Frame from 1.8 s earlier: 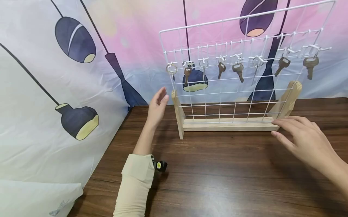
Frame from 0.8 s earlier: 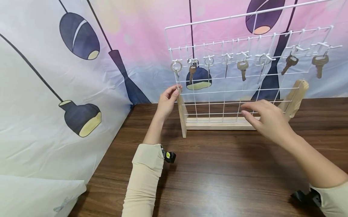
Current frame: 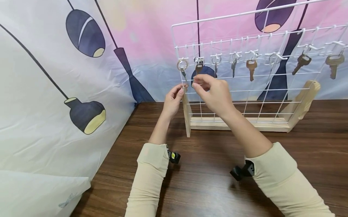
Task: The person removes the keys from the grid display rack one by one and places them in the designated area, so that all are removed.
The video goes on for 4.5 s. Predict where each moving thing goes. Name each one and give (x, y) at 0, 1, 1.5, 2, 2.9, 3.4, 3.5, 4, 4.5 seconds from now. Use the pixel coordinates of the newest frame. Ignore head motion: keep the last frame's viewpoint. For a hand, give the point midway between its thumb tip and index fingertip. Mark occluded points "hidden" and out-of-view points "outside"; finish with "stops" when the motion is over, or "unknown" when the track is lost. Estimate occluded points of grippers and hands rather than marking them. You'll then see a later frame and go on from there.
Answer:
silver key with large ring: (184, 72) (185, 75) (184, 71) (192, 82) (205, 132) (205, 140) (205, 141) (203, 148) (200, 150)
right hand: (189, 81) (182, 76) (180, 70) (188, 84) (200, 131) (202, 140) (201, 142) (200, 149) (198, 152)

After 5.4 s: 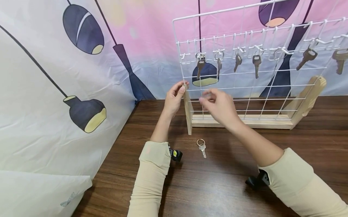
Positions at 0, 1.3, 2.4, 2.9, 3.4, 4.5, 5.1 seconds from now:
small silver key with ring: (201, 66) (195, 72) (199, 68) (208, 83) (217, 103) (213, 135) (212, 143)
right hand: (197, 97) (192, 75) (196, 70) (206, 84) (216, 105) (211, 135) (212, 144)

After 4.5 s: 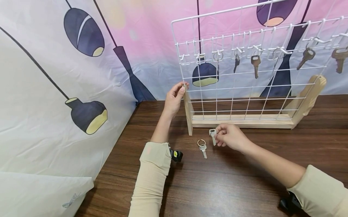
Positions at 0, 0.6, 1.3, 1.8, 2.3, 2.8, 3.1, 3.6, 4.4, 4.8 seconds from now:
small silver key with ring: (213, 135) (212, 143) (212, 148) stops
broad-headed silver key with ring: (219, 64) (219, 64) (219, 64) (219, 64) (219, 64) (219, 64) (218, 63) (221, 64) (228, 64) (230, 80)
right hand: (211, 136) (212, 145) (212, 148) (213, 136) (219, 87) (213, 65) (214, 64) (216, 65) (222, 65) (225, 80)

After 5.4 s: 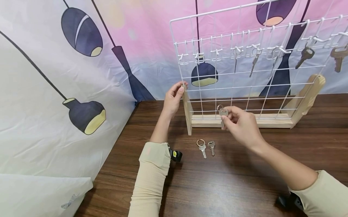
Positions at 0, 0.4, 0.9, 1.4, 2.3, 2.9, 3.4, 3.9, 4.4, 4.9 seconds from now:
broad-headed silver key with ring: (223, 115) (219, 130) (219, 142) (220, 144) stops
square-headed silver key with ring: (236, 62) (236, 62) (236, 62) (236, 62) (236, 62) (236, 62) (238, 59) (242, 63) (250, 58) (254, 72)
right hand: (218, 115) (214, 131) (215, 144) (216, 146) (228, 122) (240, 65) (234, 57) (238, 61) (246, 57) (249, 71)

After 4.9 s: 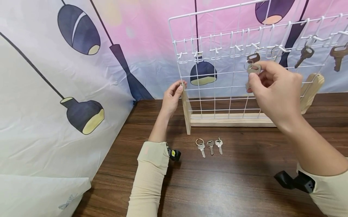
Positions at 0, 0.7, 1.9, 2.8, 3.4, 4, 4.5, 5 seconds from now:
square-headed silver key with ring: (253, 71) (245, 105) (229, 143) stops
right hand: (248, 70) (240, 104) (224, 143) (223, 143) (226, 141) (258, 79) (251, 58) (252, 62)

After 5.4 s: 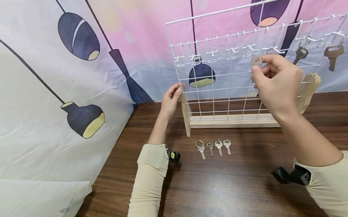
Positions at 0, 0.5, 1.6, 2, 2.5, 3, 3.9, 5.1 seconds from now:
wide silver key with ring: (256, 63) (261, 58) (247, 112) (241, 128) (238, 141) (238, 145) stops
right hand: (253, 62) (258, 59) (244, 113) (236, 127) (233, 141) (232, 146) (235, 138) (267, 62)

